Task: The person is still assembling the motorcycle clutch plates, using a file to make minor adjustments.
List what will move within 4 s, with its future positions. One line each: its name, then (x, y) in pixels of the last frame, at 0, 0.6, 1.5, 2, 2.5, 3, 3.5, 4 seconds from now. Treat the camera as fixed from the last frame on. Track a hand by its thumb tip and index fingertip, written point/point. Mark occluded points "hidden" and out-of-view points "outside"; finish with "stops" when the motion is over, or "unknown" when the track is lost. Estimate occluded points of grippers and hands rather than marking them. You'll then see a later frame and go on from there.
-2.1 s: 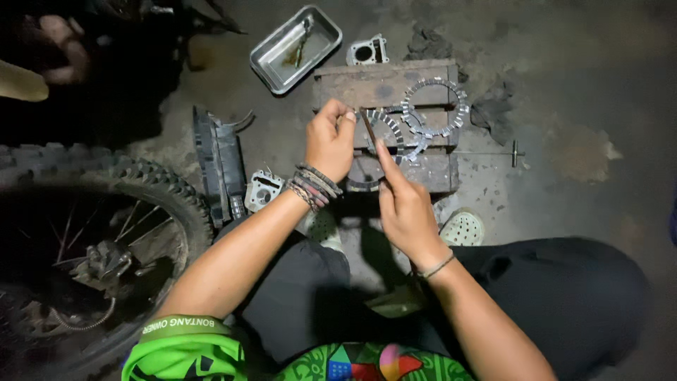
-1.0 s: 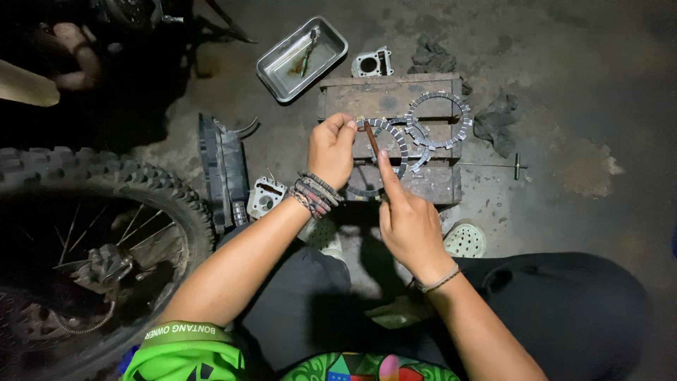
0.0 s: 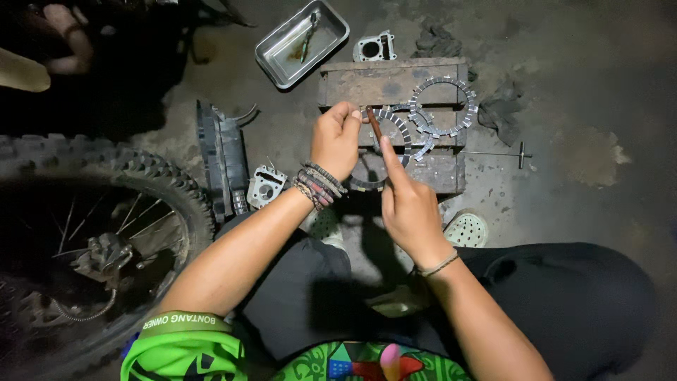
clutch friction plate ring: (372, 149) (372, 143) (363, 135) (371, 138) (374, 137) (375, 147) (363, 135) (357, 135)
long thin orange file blade: (390, 167) (389, 167) (388, 169) (388, 167) (388, 167) (391, 166) (391, 166) (406, 177)
left hand: (353, 114)/(361, 124) (345, 110)/(352, 116) (337, 103)/(343, 104) (346, 107)/(352, 111) (347, 110)/(354, 111) (348, 112)/(355, 115) (335, 101)/(342, 104) (336, 98)/(341, 99)
right hand: (395, 187)/(382, 139) (392, 190)/(381, 140) (391, 196)/(380, 143) (389, 191)/(379, 139) (388, 191)/(381, 139) (392, 190)/(382, 139) (394, 194)/(383, 140) (409, 182)/(407, 134)

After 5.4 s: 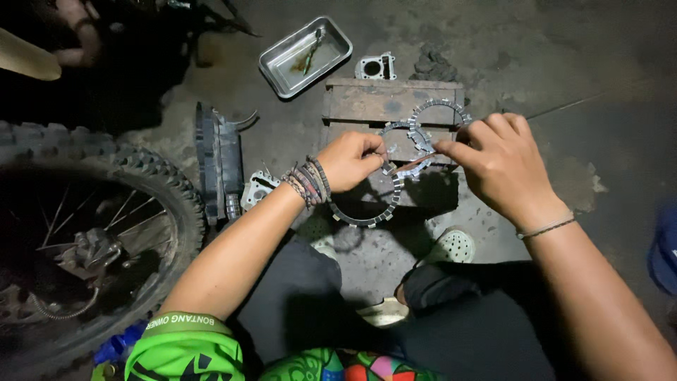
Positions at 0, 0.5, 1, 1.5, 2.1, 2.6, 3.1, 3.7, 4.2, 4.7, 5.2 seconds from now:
clutch friction plate ring: (364, 189) (361, 190) (361, 190) (362, 191) (362, 170) (373, 143) (346, 86) (321, 117) (328, 111) (337, 105) (338, 108)
long thin orange file blade: (490, 133) (489, 131) (492, 129) (488, 129) (492, 135) (417, 114) (395, 97) (467, 127) (485, 104) (483, 91) (477, 96)
left hand: (380, 158)/(376, 167) (379, 158)/(376, 168) (376, 160)/(379, 166) (379, 161)/(381, 169) (368, 135)/(373, 136) (356, 104)/(365, 101) (309, 73)/(320, 81) (297, 80)/(301, 84) (308, 68)/(311, 75) (331, 68)/(333, 70) (327, 72)/(331, 75)
right hand: (476, 145)/(437, 145) (477, 139)/(441, 141) (465, 144)/(447, 144) (453, 144)/(440, 149) (474, 138)/(462, 123) (391, 121)/(397, 126) (371, 70)/(373, 71) (431, 111)/(424, 98) (435, 106)/(431, 93) (427, 101)/(425, 88) (430, 99)/(428, 91)

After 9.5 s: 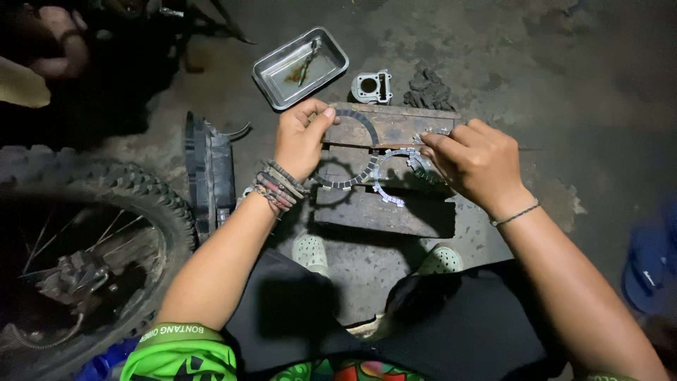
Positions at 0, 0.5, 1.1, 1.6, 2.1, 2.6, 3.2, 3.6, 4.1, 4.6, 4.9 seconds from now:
clutch friction plate ring: (342, 149) (365, 124) (386, 175) (386, 188) stops
long thin orange file blade: (481, 148) (428, 131) (437, 159) (439, 198) (425, 216) stops
left hand: (331, 110)/(336, 115) (328, 109)/(338, 109) (368, 159)/(360, 154) (364, 174)/(352, 181) (367, 178)/(355, 181) stops
right hand: (434, 146)/(426, 143) (416, 119)/(409, 131) (403, 144)/(409, 155) (417, 184)/(400, 144) (410, 209)/(387, 175) (408, 211)/(388, 177) (407, 209)/(386, 177) (408, 212)/(388, 179) (408, 210)/(387, 177) (410, 211)/(390, 178) (410, 213)/(391, 182)

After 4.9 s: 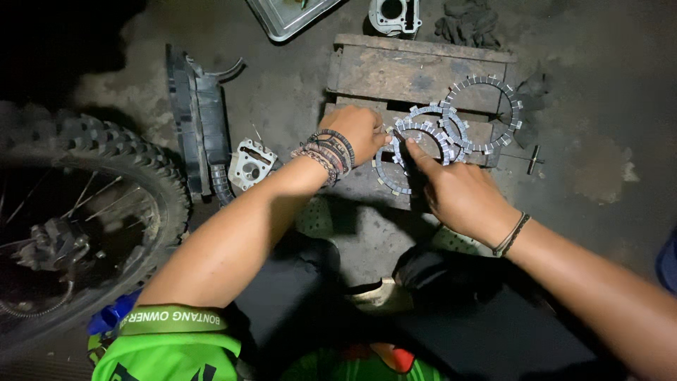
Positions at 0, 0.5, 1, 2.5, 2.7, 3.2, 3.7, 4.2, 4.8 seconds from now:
long thin orange file blade: (451, 204) (460, 213) (448, 212) (455, 213) (462, 214) (453, 212) (451, 212) (447, 212) (444, 214)

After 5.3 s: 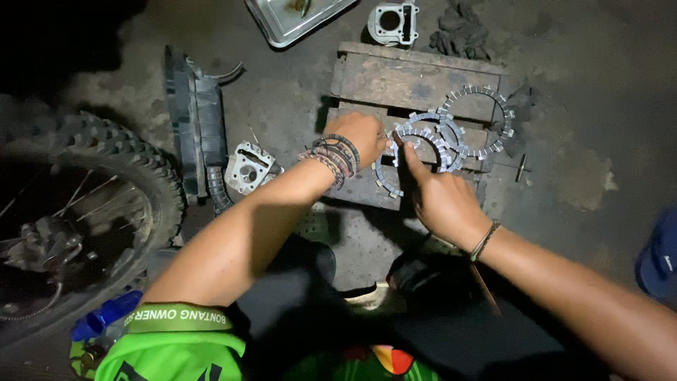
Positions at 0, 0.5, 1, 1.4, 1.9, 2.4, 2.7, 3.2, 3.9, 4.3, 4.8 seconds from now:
right hand: (420, 197)/(409, 152) (423, 198)/(408, 151) (429, 193)/(408, 149) (428, 188)/(402, 153) (427, 188)/(401, 156) (425, 187)/(398, 153) (426, 183)/(396, 151) (424, 189)/(397, 155) (424, 195)/(408, 148) (430, 195)/(411, 147) (424, 193)/(409, 149)

